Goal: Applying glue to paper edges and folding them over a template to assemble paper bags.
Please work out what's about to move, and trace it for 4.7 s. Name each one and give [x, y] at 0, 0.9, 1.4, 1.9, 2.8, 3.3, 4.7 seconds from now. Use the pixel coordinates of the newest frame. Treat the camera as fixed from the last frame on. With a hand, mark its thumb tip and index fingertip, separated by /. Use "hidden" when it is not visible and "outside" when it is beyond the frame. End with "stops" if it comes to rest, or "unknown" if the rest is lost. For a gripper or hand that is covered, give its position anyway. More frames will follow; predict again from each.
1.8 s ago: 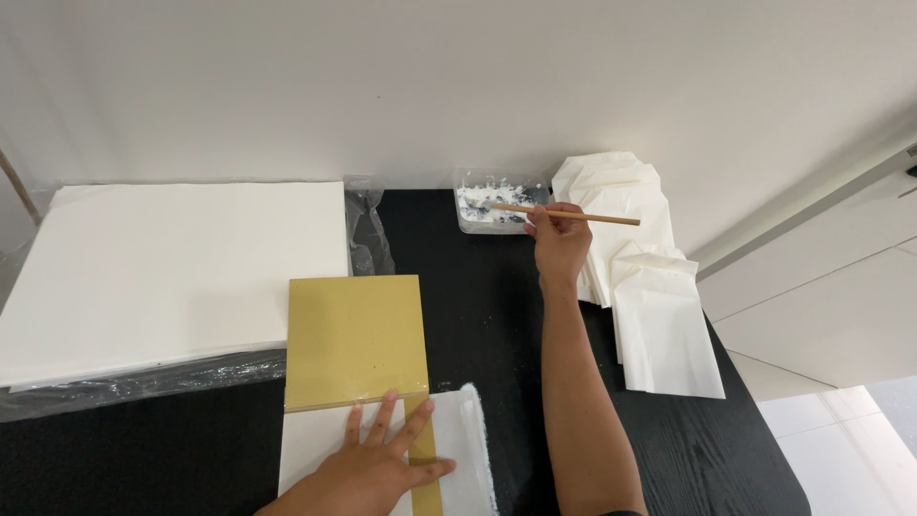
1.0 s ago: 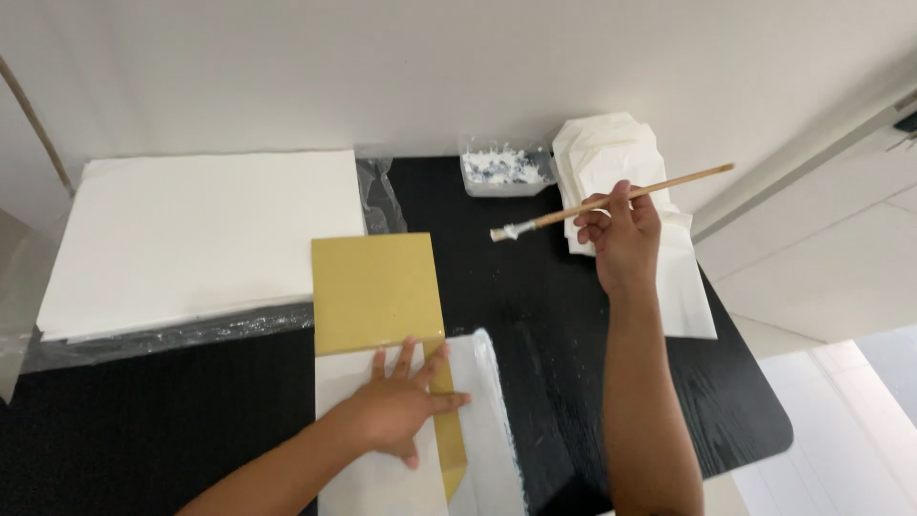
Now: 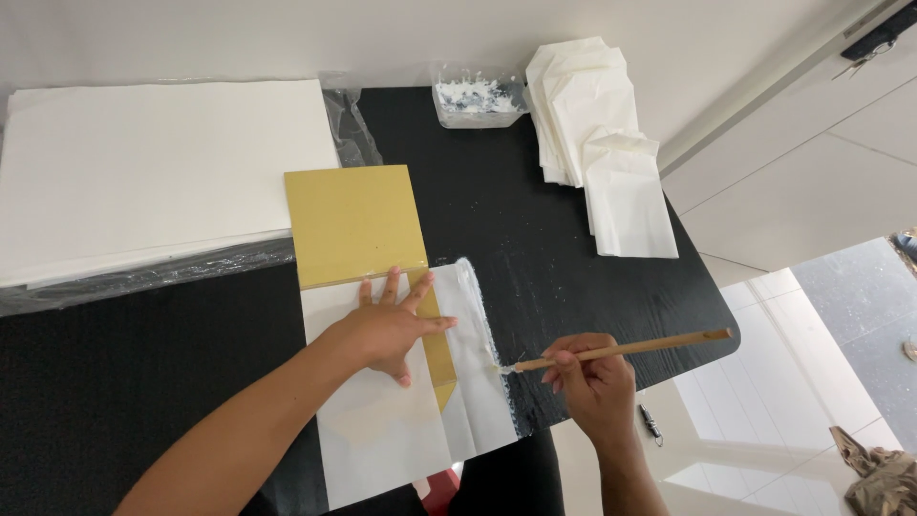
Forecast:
wooden glue brush: [613, 351] [594, 357] [596, 367] [613, 382] [623, 418] [640, 426] [624, 424]
left hand: [399, 384]/[453, 323] [399, 384]/[454, 323] [399, 385]/[455, 324] [403, 383]/[442, 307] [419, 368]/[426, 322] [420, 369]/[423, 324] [452, 409]/[433, 334]
right hand: [559, 350]/[559, 355] [549, 362]/[548, 366] [549, 367]/[543, 366] [567, 374]/[558, 369] [577, 416]/[572, 415] [588, 429]/[580, 423] [569, 426]/[564, 429]

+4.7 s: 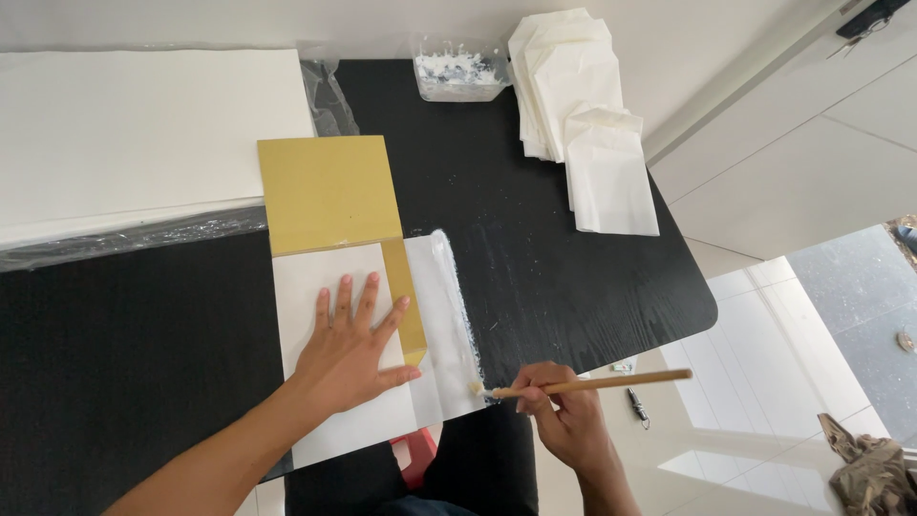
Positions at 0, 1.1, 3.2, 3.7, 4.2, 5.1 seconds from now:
wooden glue brush: [582, 384] [591, 59] [561, 72] [552, 61] [546, 59] [518, 46]
right hand: [528, 386]/[525, 389] [560, 50]/[563, 47] [542, 63]/[555, 66] [528, 57]/[537, 56] [521, 51]/[526, 56] [500, 47]/[500, 45]

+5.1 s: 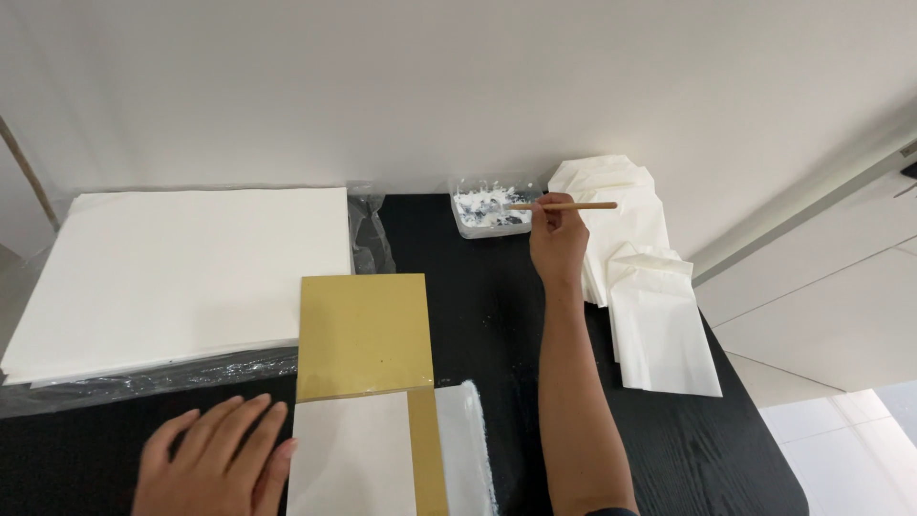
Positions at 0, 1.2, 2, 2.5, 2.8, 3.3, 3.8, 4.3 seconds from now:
wooden glue brush: [556, 206] [611, 230] outside outside outside outside outside outside
left hand: [287, 437]/[279, 409] outside/[405, 504] outside/[456, 502] outside/[457, 499] outside/[449, 492] outside/[428, 456] outside/[428, 451] outside/[429, 452]
right hand: [538, 207]/[538, 205] [603, 222]/[603, 225] outside outside outside outside outside outside

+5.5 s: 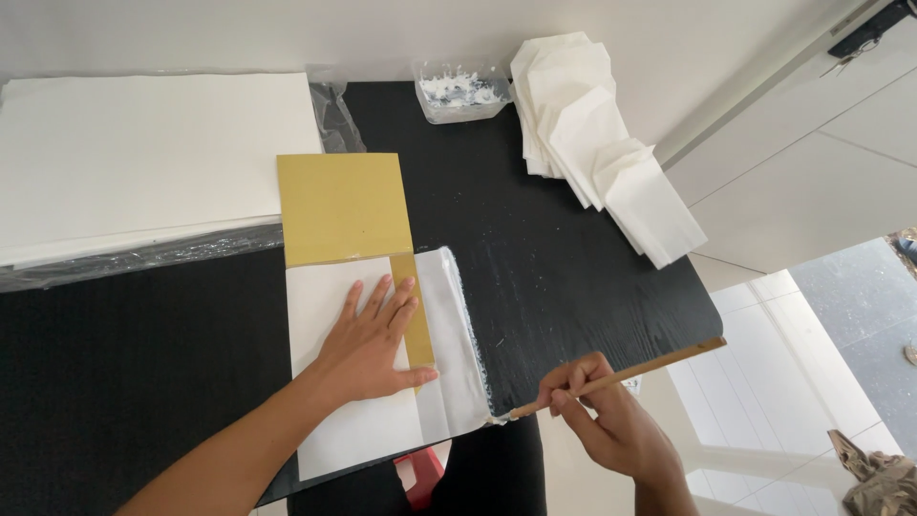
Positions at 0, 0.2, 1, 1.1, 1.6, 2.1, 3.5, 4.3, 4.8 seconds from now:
wooden glue brush: [608, 380] [616, 349] [597, 380] [597, 379] [602, 372] [608, 361] [595, 348] [594, 347] [602, 346]
folded white paper sheet: [378, 358] [378, 358] [378, 358] [378, 358] [378, 358] [384, 357] [398, 357] [380, 364] [379, 364]
left hand: [438, 372]/[419, 295] [437, 371]/[418, 295] [436, 374]/[430, 299] [435, 371]/[429, 297] [428, 343]/[419, 284] [314, 273]/[250, 244] [354, 253]/[295, 246] [316, 256]/[274, 255] [317, 252]/[281, 230]
right hand: [555, 393]/[570, 402] [565, 367]/[578, 378] [541, 370]/[553, 372] [543, 369]/[552, 370] [546, 363]/[557, 363] [552, 350]/[559, 348] [547, 339]/[550, 335] [544, 339]/[547, 332] [551, 337]/[553, 328]

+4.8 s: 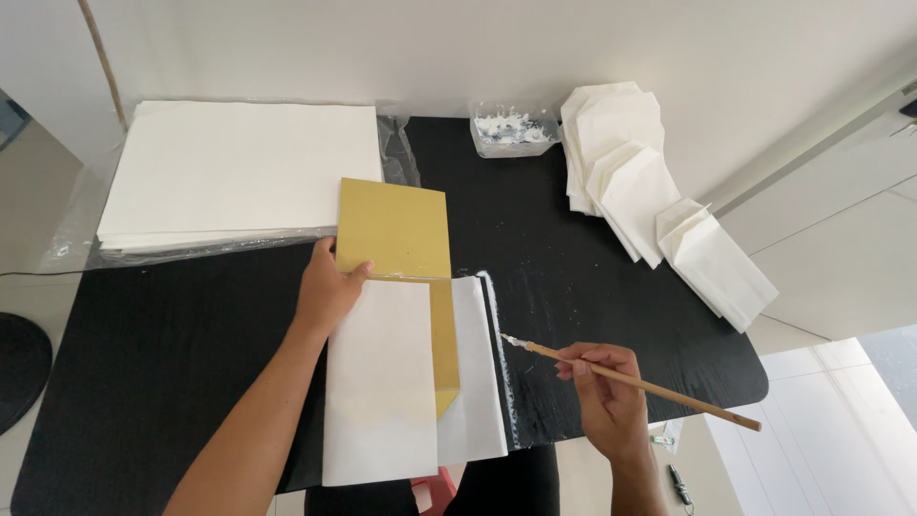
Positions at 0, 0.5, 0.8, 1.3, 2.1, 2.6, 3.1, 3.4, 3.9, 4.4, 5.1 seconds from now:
wooden glue brush: [630, 380] [656, 384] [664, 386] [641, 365] [626, 356] [621, 347] [574, 277] [558, 240] [556, 249] [566, 324] [610, 349]
yellow cardboard template: [394, 269] [407, 258] [397, 250] [397, 269] stops
left hand: [368, 264]/[339, 242] [381, 249]/[364, 232] [369, 244]/[353, 228] [373, 268]/[345, 231] [454, 357]/[469, 294] [455, 363]/[471, 305] [457, 362]/[469, 305] [456, 361]/[469, 304] [455, 360]/[468, 303] [453, 361]/[466, 300] [456, 358]/[470, 293]
right hand: [579, 365]/[583, 357] [597, 365]/[602, 356] [606, 367]/[611, 360] [587, 353]/[580, 345] [574, 347]/[577, 332] [572, 342]/[575, 326] [545, 301]/[548, 275] [530, 265]/[537, 257] [522, 261]/[535, 258] [525, 321]/[540, 322] [561, 361]/[571, 354]

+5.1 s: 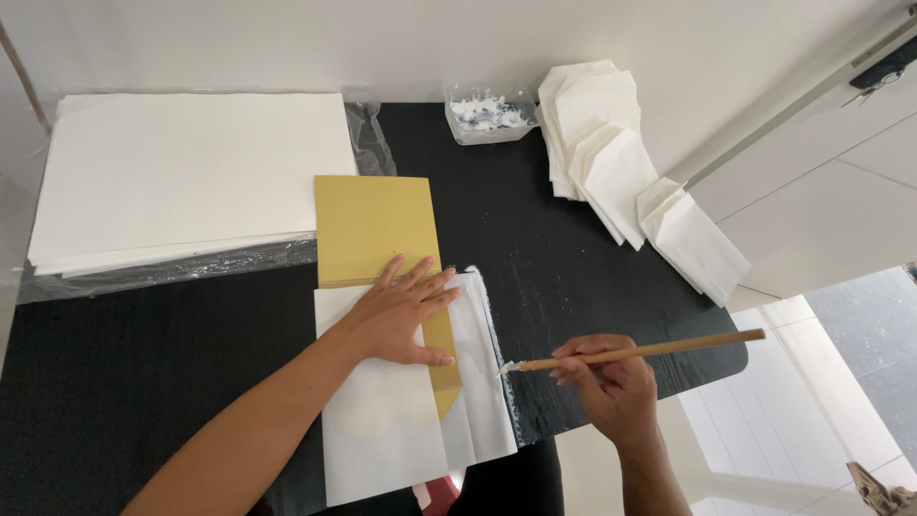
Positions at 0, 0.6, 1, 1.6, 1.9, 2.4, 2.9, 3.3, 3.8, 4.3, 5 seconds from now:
wooden glue brush: [630, 353] [597, 385] [597, 355] [632, 373] [600, 384] [629, 398] [555, 118] [534, 134] stops
left hand: [454, 361]/[462, 291] [455, 362]/[462, 292] [455, 367]/[458, 296] [454, 361]/[461, 289] [454, 360]/[462, 289] [456, 360]/[463, 290] [463, 352]/[461, 292] [383, 347]/[359, 298] [390, 356]/[363, 299] [404, 357]/[395, 298] [408, 380]/[391, 304]
right hand: [569, 360]/[579, 352] [539, 385]/[552, 383] [534, 338]/[553, 342] [566, 372]/[577, 378] [540, 391]/[558, 387] [579, 420]/[589, 427] [538, 110]/[541, 110] [507, 137]/[531, 136] [461, 324]/[452, 273] [431, 301]/[445, 263] [439, 330]/[477, 285]

